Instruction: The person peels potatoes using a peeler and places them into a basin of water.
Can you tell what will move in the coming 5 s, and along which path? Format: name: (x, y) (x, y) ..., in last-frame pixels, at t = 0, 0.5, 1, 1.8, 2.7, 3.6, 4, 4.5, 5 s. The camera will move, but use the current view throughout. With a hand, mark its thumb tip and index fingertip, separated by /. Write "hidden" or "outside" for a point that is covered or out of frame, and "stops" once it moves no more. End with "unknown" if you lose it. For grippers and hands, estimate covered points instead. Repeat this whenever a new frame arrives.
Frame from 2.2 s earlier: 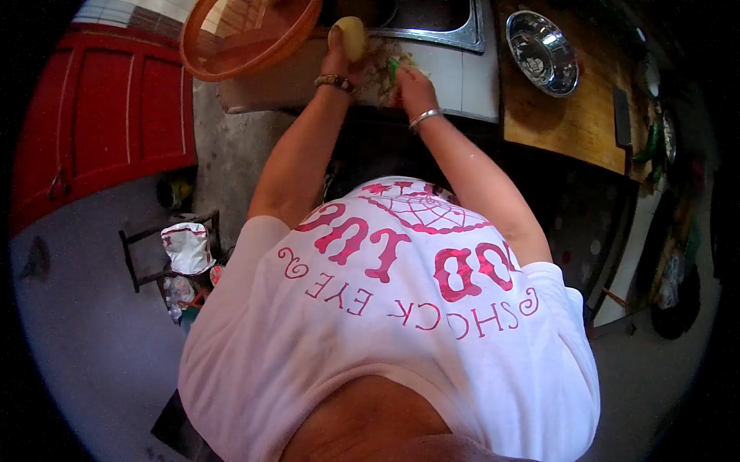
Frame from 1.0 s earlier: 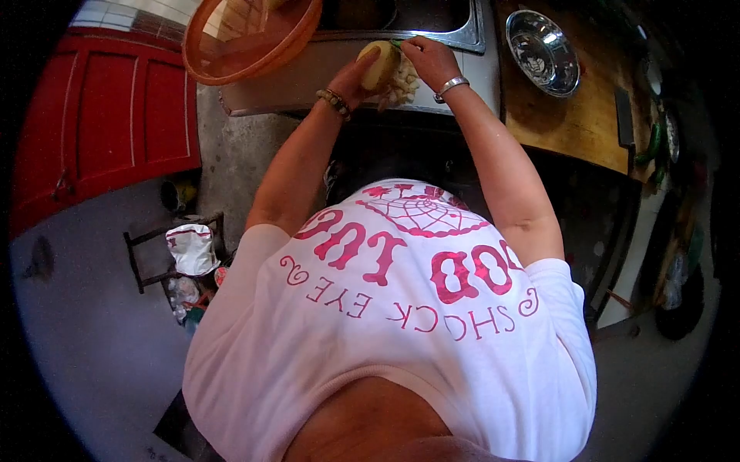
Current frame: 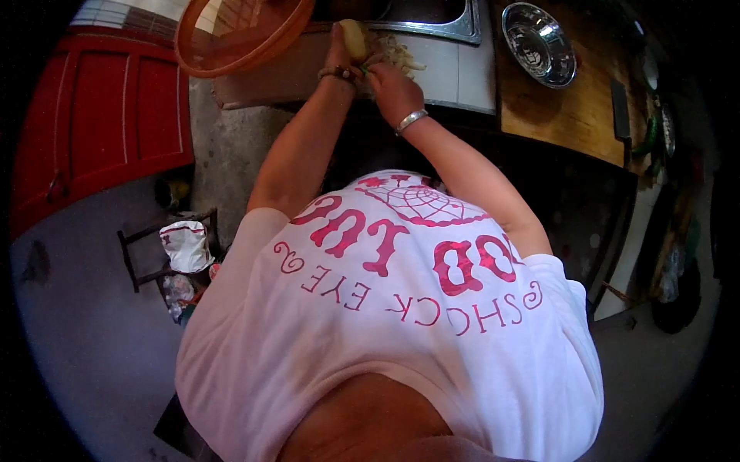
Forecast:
yellow potato: (353, 39) (361, 49) (369, 53) (357, 39) (338, 36) (343, 39) (341, 44) (353, 41) (360, 41)
green peeler: (365, 72) (391, 30) (386, 36) (397, 40) (400, 29) (396, 26) (395, 52) (398, 48) (382, 27)
left hand: (336, 24)/(361, 29) (341, 32)/(363, 38) (361, 38)/(375, 42) (342, 25)/(361, 29) (336, 30)/(337, 27) (341, 32)/(339, 33) (322, 36)/(343, 37) (335, 32)/(353, 31) (354, 31)/(361, 35)
right hand: (372, 74)/(375, 68) (399, 33)/(401, 33) (390, 37)/(392, 33) (404, 34)/(401, 41) (403, 24)/(404, 29) (398, 35)/(398, 27) (403, 42)/(401, 52) (403, 39)/(398, 46) (383, 31)/(386, 27)

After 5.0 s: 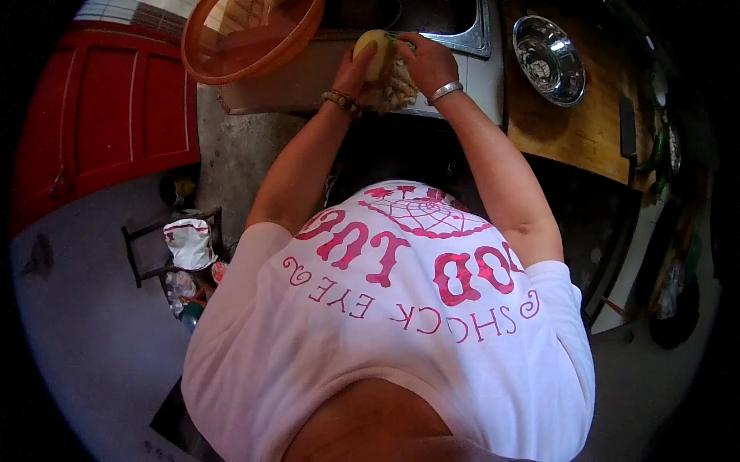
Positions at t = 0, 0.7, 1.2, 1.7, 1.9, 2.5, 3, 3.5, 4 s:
yellow potato: (372, 53) (373, 52) (377, 55) (371, 48) (358, 40) (369, 53) (368, 46) (360, 36) (356, 40)
green peeler: (395, 40) (395, 39) (391, 56) (382, 64) (384, 74) (391, 40) (379, 60) (400, 60) (384, 68)
left hand: (367, 43)/(373, 46) (374, 42)/(370, 43) (369, 42)/(386, 47) (353, 35)/(376, 39) (340, 28)/(360, 31) (355, 38)/(374, 43) (349, 33)/(372, 39) (337, 23)/(361, 27) (336, 28)/(358, 31)
right hand: (396, 46)/(399, 40) (397, 42)/(401, 38) (394, 62)/(399, 54) (387, 70)/(388, 63) (392, 74)/(395, 70) (394, 45)/(398, 41) (383, 67)/(386, 61) (403, 62)/(404, 64) (392, 74)/(395, 68)

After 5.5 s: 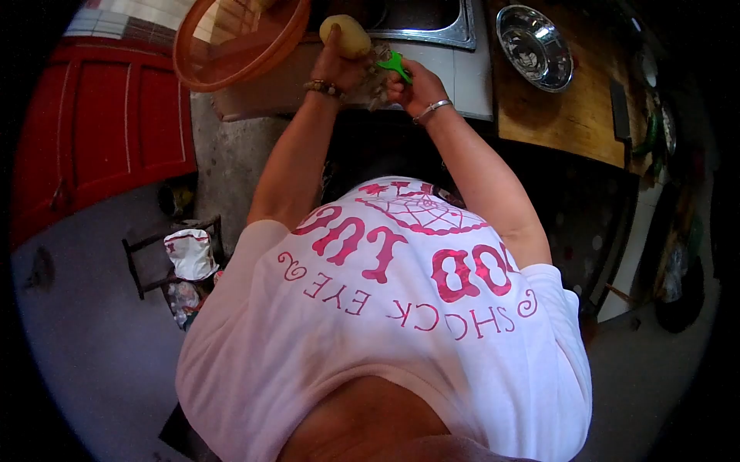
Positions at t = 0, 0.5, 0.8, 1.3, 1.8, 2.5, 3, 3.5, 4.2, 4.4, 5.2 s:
yellow potato: (346, 37) (340, 42) (345, 48) (346, 44) (351, 46) (347, 49) (346, 51) (334, 55) (362, 65) (349, 57) (341, 48)
green peeler: (394, 65) (400, 69) (379, 51) (358, 65) (378, 50) (378, 61) (365, 72) (404, 75) (399, 48) (387, 46) (370, 51)
left hand: (328, 28)/(348, 27) (322, 32)/(338, 30) (332, 34)/(343, 36) (340, 28)/(341, 39) (329, 29)/(344, 33) (321, 36)/(337, 39) (329, 36)/(341, 50) (313, 44)/(326, 46) (362, 64)/(354, 52) (335, 43)/(356, 42) (320, 31)/(343, 34)
right hand: (402, 59)/(395, 66) (409, 62)/(401, 68) (382, 58)/(383, 53) (366, 67)/(370, 63) (382, 53)/(384, 50) (382, 67)/(383, 63) (373, 78)/(374, 68) (409, 65)/(404, 73) (395, 55)/(398, 46) (389, 54)/(388, 44) (371, 55)/(376, 54)

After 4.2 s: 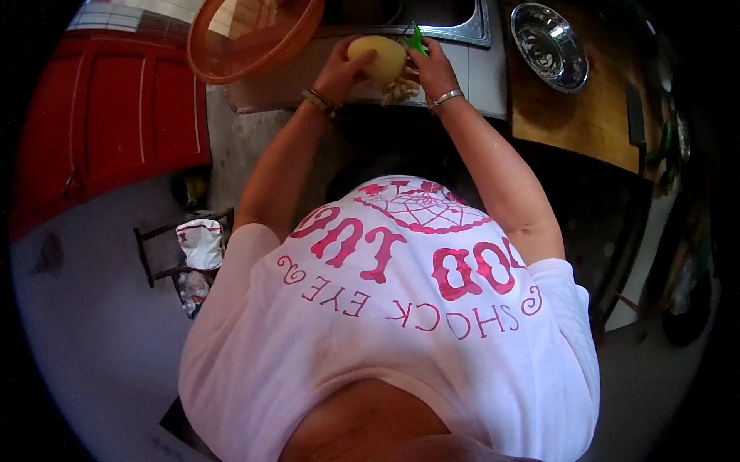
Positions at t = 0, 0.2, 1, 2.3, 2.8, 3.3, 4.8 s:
yellow potato: (377, 59) (364, 51) (356, 41) (366, 41) (360, 38) (362, 35) (347, 30)
green peeler: (415, 43) (403, 40) (385, 44) (382, 41) (380, 55) (377, 43) (398, 63)
left hand: (377, 58)/(369, 46) (350, 36)/(371, 36) (335, 24)/(358, 27) (348, 23)/(365, 28) (341, 24)/(363, 31) (340, 20)/(365, 27) (321, 17)/(346, 16)
right hand: (411, 49)/(414, 41) (405, 48)/(404, 38) (386, 49)/(392, 48) (387, 46)/(391, 44) (379, 63)/(385, 59) (376, 53)/(382, 51) (412, 60)/(402, 65)

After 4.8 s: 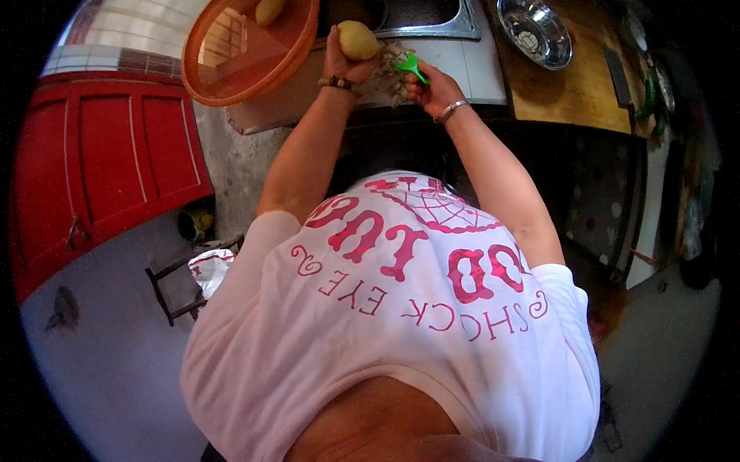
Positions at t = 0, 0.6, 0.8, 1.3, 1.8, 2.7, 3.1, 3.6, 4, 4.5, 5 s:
yellow potato: (357, 40) (363, 49) (364, 50) (361, 44) (360, 52) (335, 37) (248, 37) (260, 58) (258, 66) (259, 68) (259, 62)
green peeler: (410, 67) (384, 56) (379, 55) (390, 63) (381, 63) (414, 74) (427, 76) (441, 78) (452, 50) (450, 37) (399, 8)
left hand: (332, 29)/(352, 28) (338, 35)/(357, 36) (339, 36)/(360, 37) (335, 34)/(354, 35) (349, 35)/(366, 41) (330, 26)/(334, 25) (257, 38)/(244, 27) (257, 72)/(248, 54) (248, 87)/(245, 67) (248, 92)/(246, 82) (253, 75)/(244, 57)
right hand: (423, 63)/(414, 69) (392, 64)/(393, 53) (385, 62)/(386, 53) (395, 65)/(393, 62) (385, 72)/(387, 60) (417, 65)/(409, 68) (426, 63)/(425, 73) (436, 67)/(434, 74) (443, 48)/(447, 53) (441, 38)/(445, 40) (396, 9)/(404, 13)

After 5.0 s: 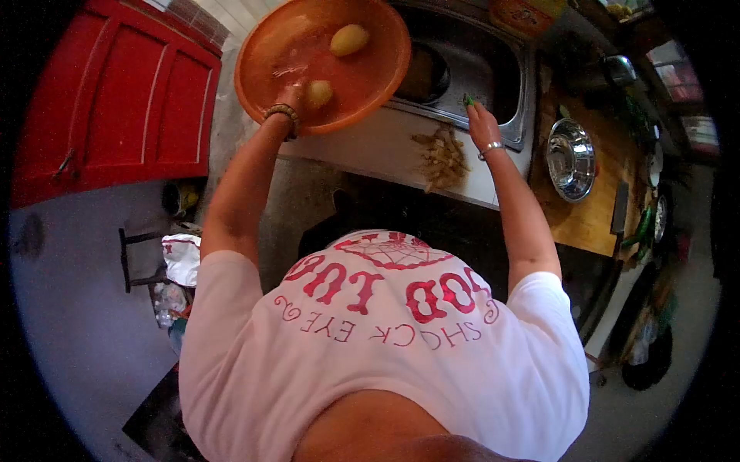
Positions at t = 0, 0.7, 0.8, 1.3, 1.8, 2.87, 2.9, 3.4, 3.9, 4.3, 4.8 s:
yellow potato: (317, 94) (318, 83) (315, 86) (299, 89) (302, 103) (293, 93) (294, 91) (290, 105) (286, 100) (272, 96) (256, 91)
green peeler: (468, 103) (408, 84) (399, 82) (350, 73) hidden (493, 156) (496, 162) (496, 146) (426, 68) (348, 61) (351, 55)
left hand: (307, 106)/(305, 81) (320, 99)/(314, 76) (317, 101)/(312, 79) (304, 102)/(303, 89) (314, 104)/(313, 92) (303, 97)/(307, 87) (301, 95)/(305, 84) (282, 100)/(290, 84) (283, 99)/(287, 86) (271, 95)/(276, 80) (309, 93)/(317, 82)
right hand: (467, 105)/(469, 108) (414, 80)/(415, 82) (423, 79)/(424, 79) (361, 68)/(349, 65) (344, 89)/(355, 76) (503, 167)/(505, 165) (505, 171)/(507, 169) (501, 163)/(504, 156) (447, 67)/(443, 69) (344, 62)/(351, 60) (362, 51)/(370, 47)

